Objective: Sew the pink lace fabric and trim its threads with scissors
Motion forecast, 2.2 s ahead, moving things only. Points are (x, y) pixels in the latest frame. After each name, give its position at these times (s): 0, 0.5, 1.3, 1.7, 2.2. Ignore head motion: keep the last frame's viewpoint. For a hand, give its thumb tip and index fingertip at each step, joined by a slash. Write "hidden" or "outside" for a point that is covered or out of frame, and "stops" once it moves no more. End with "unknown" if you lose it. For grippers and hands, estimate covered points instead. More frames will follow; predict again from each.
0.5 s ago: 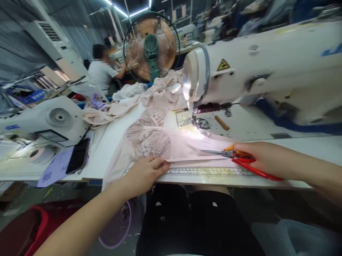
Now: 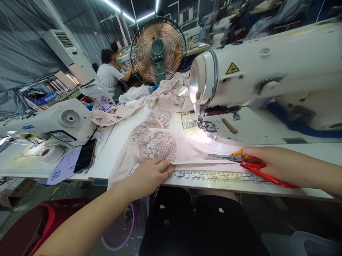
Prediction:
red and orange scissors: (240, 159) (244, 157) (335, 163) (251, 155) (243, 154)
left hand: (162, 175)/(175, 168) (152, 166)/(173, 166) (148, 168)/(171, 167) (152, 166)/(172, 167) (153, 165)/(172, 166)
right hand: (247, 163)/(254, 168) (253, 163)/(261, 164) (298, 168)/(296, 167) (251, 161)/(260, 165) (266, 167)/(254, 161)

